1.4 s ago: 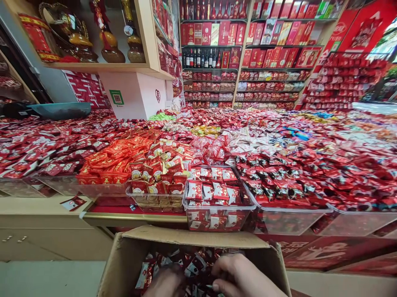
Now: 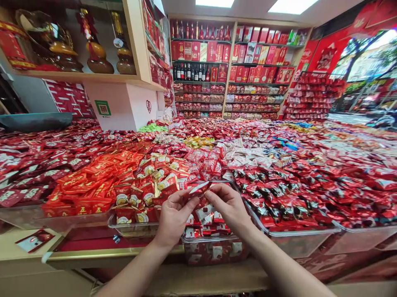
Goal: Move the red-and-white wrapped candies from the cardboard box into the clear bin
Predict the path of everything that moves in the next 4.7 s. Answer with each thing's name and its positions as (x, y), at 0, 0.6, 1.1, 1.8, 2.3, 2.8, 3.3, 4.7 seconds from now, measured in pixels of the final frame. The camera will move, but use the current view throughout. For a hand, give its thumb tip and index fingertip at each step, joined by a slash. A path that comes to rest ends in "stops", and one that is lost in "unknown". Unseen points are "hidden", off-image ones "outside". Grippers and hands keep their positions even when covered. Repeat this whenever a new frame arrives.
red-and-white wrapped candy: (200, 189) (226, 192) (209, 213) hidden hidden hidden hidden hidden
red-and-white wrapped candy: (197, 191) (185, 190) (187, 194) (202, 196) (200, 206) (234, 187) (207, 180) hidden
left hand: (199, 199)/(195, 191) (182, 193)/(178, 194) (184, 196)/(182, 195) (197, 202)/(196, 193) (210, 215)/(205, 199) (214, 225)/(219, 219) (216, 229)/(212, 239) (219, 231)/(218, 238)
right hand: (207, 195)/(209, 198) (231, 189)/(232, 186) (215, 219)/(214, 218) (215, 200)/(211, 190) (208, 210)/(209, 209) (242, 185)/(244, 184) (207, 184)/(207, 186) (217, 198)/(216, 192)

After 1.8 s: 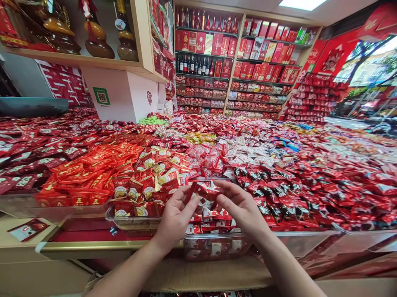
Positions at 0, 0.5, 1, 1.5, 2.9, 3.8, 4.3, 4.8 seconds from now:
red-and-white wrapped candy: (205, 192) (202, 202) (236, 184) (208, 176) hidden hidden hidden hidden
left hand: (199, 197)/(197, 189) (212, 211)/(207, 195) (215, 221)/(220, 216) (217, 226)/(212, 235) (220, 228)/(218, 234) (217, 229)/(219, 228) outside outside
right hand: (218, 197)/(214, 186) (210, 206)/(210, 205) (245, 183)/(247, 181) (208, 180)/(208, 182) (216, 195)/(216, 188) (216, 271)/(211, 268) outside/(198, 293) outside

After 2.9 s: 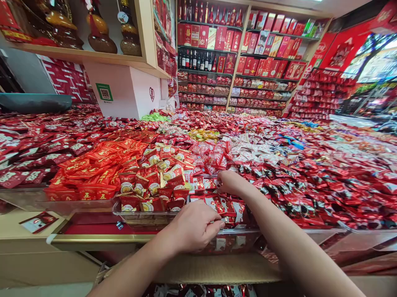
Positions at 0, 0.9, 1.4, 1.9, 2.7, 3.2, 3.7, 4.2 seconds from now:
red-and-white wrapped candy: hidden hidden hidden hidden hidden (234, 273) (228, 288) (246, 293)
left hand: (226, 224)/(223, 229) (223, 225)/(225, 223) outside outside outside/(216, 292) outside/(208, 295) outside outside
right hand: (221, 191)/(220, 185) (222, 264)/(217, 262) outside/(201, 285) outside outside/(226, 268) (243, 262)/(240, 263) outside/(227, 287) outside/(240, 286)

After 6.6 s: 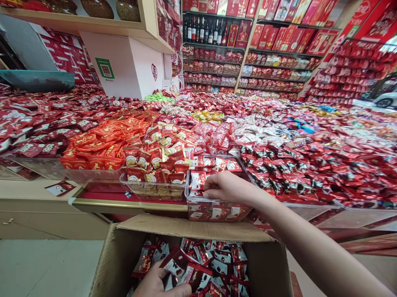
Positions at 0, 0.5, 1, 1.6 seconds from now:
handful of red-and-white wrapped candies: hidden (188, 277) (209, 275) (208, 272)
red-and-white wrapped candy: hidden (194, 246) (213, 228) (214, 236)
right hand: (207, 195)/(208, 196) (204, 256)/(200, 252) (217, 226)/(219, 218) (227, 227)/(225, 227)

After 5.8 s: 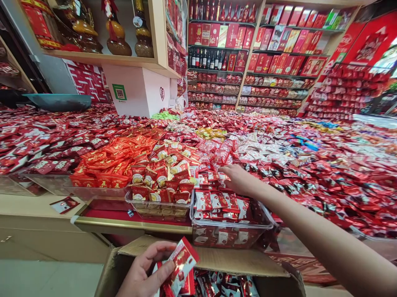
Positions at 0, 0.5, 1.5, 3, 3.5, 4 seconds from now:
handful of red-and-white wrapped candies: (179, 268) (213, 195) (210, 171) (200, 161) (202, 163) (213, 187)
red-and-white wrapped candy: hidden hidden (222, 167) (218, 196) (217, 195) hidden
left hand: (175, 257)/(176, 245) (218, 193)/(215, 175) (216, 167)/(215, 169) (196, 157)/(196, 156) (197, 160)/(200, 158) (221, 177)/(220, 163)
right hand: (227, 181)/(217, 173) (225, 176)/(222, 186) (238, 179)/(230, 173) (232, 198)/(224, 199) (232, 198)/(226, 201) (233, 176)/(228, 177)

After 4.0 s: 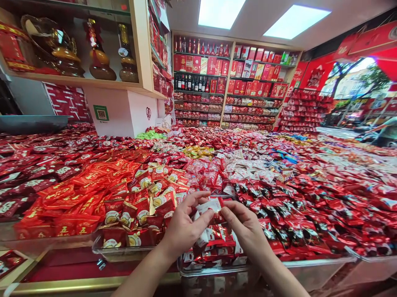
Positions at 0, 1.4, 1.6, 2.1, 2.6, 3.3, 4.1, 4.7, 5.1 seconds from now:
handful of red-and-white wrapped candies: (203, 224) (210, 234) (207, 229) (199, 229) (198, 230) hidden hidden hidden hidden
red-and-white wrapped candy: (210, 207) (225, 205) (227, 218) (207, 245) hidden hidden hidden hidden hidden
red-and-white wrapped candy: hidden hidden hidden hidden hidden (199, 227) (217, 207) (220, 209) (218, 228)
left hand: (212, 210)/(210, 192) (218, 213)/(214, 193) (210, 205)/(208, 192) (201, 202)/(201, 193) (199, 202)/(199, 194) (195, 198)/(195, 188) (214, 206)/(209, 190) (211, 204)/(205, 188) (213, 211)/(215, 207)
right hand: (225, 208)/(220, 208) (234, 201)/(239, 188) (231, 214)/(229, 207) (215, 240)/(217, 244) (210, 250)/(207, 256) (206, 250)/(203, 237) (224, 214)/(222, 217) (223, 219)/(225, 206) (235, 233)/(221, 225)

